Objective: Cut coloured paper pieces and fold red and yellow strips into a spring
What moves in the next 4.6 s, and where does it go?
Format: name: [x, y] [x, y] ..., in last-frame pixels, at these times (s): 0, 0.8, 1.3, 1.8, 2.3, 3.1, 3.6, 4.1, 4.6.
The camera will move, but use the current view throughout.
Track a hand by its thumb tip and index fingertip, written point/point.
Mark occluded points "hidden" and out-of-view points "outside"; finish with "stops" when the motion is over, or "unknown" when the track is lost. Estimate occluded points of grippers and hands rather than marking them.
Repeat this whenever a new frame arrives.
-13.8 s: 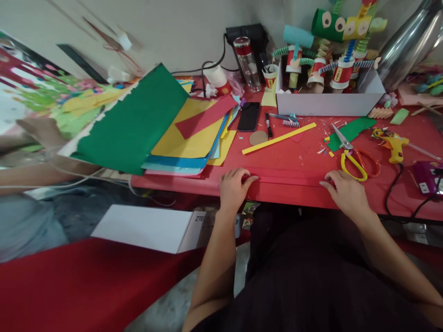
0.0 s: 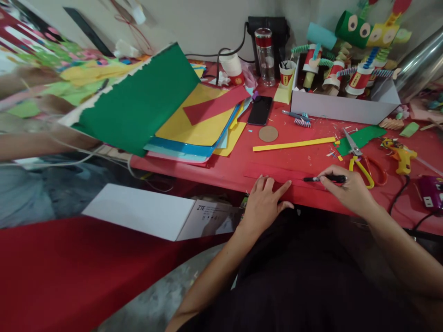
long creased red paper strip: [291, 177] [291, 177] [291, 177] [291, 177] [291, 177] [298, 176] [290, 134] [298, 129] [299, 130]
black marker pen: [325, 179] [328, 178] [362, 185] [363, 186] [362, 166] [312, 127] stops
left hand: [291, 204]/[289, 181] [308, 207]/[309, 184] [310, 208]/[309, 184] [329, 213]/[329, 188] [327, 212]/[329, 188] [318, 212]/[321, 194] [305, 151]/[294, 152] [301, 145]/[297, 136] [300, 148]/[296, 140]
right hand: [319, 178]/[318, 182] [322, 179]/[321, 184] [354, 184]/[352, 189] [356, 185]/[353, 190] [356, 167]/[349, 167] [327, 186]/[327, 183] [310, 170]/[312, 170] [306, 142]/[306, 147] [305, 144]/[306, 148]

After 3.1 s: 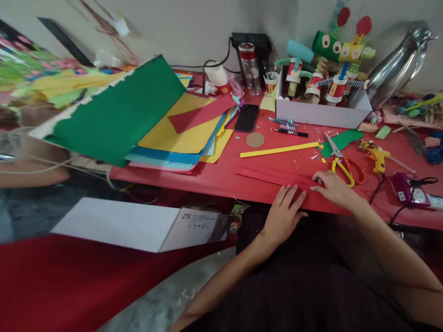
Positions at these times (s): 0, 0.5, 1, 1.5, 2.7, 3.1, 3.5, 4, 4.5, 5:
long creased red paper strip: [282, 179] [271, 141] [280, 136] [281, 137] [276, 135] [274, 134] [265, 130] stops
scissors with yellow and red handles: [338, 157] [338, 157] [338, 157] [338, 157] [341, 158] [352, 151] [321, 186] [311, 188] [307, 185] [309, 184]
left hand: [304, 213]/[306, 195] [286, 156]/[278, 156] [283, 150]/[281, 142] [282, 152]/[280, 145] [282, 147]/[275, 143] [278, 145]/[271, 141] [268, 139]/[263, 139] stops
right hand: [312, 187]/[312, 185] [293, 173]/[296, 173] [288, 147]/[289, 151] [288, 148]/[289, 152] [346, 175]/[347, 164] [343, 176]/[344, 162] [322, 214]/[318, 188] [318, 216]/[312, 193] [317, 206]/[310, 192] [321, 202]/[310, 192]

